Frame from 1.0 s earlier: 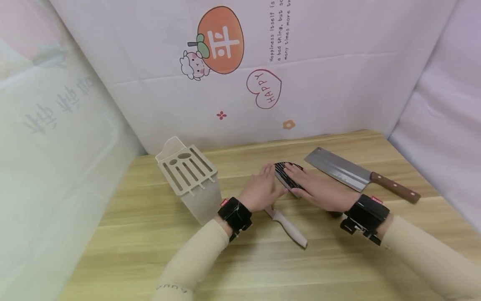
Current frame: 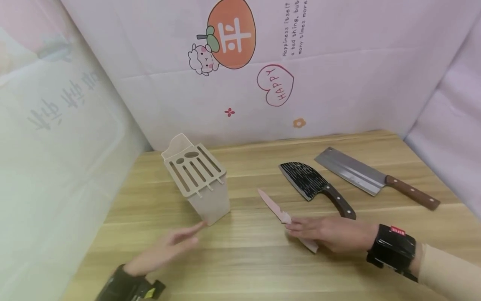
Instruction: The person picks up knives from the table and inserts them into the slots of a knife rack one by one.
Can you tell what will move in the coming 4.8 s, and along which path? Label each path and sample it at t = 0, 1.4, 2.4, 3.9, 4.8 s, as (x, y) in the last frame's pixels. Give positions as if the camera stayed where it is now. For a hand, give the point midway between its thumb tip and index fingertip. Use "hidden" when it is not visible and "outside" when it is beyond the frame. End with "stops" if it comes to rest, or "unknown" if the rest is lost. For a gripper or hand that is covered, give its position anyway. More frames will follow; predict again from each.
small pale pink paring knife: (285, 217) (288, 155) (201, 120) (191, 152) (194, 151)
left hand: (207, 230) (196, 184) (195, 185) (197, 186) (198, 190)
right hand: (307, 234) (304, 145) (219, 89) (190, 147) (274, 185)

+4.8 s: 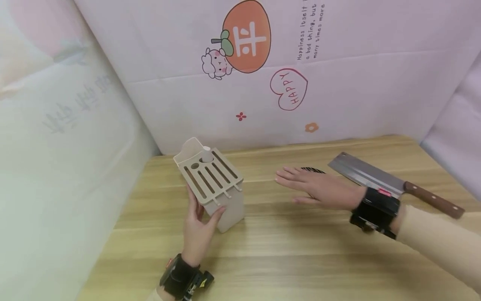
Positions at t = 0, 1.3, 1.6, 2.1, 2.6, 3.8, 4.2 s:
black patterned curved knife with dark handle: (313, 170) (313, 170) (338, 189) (337, 182) (326, 176) (295, 139) hidden
right hand: (288, 191) (362, 219) (368, 220) (360, 212) (350, 185) (337, 111) unknown

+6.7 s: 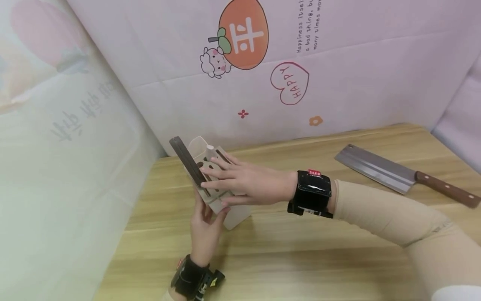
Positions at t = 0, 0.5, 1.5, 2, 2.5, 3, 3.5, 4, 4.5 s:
steel cleaver with brown wooden handle: (397, 174) (397, 174) (395, 175) (396, 176) (399, 168) (396, 153) (379, 135) (350, 128) hidden
right hand: (219, 195) (291, 186) (431, 187) (448, 192) (462, 175) (468, 140) (444, 97) (395, 70) unknown

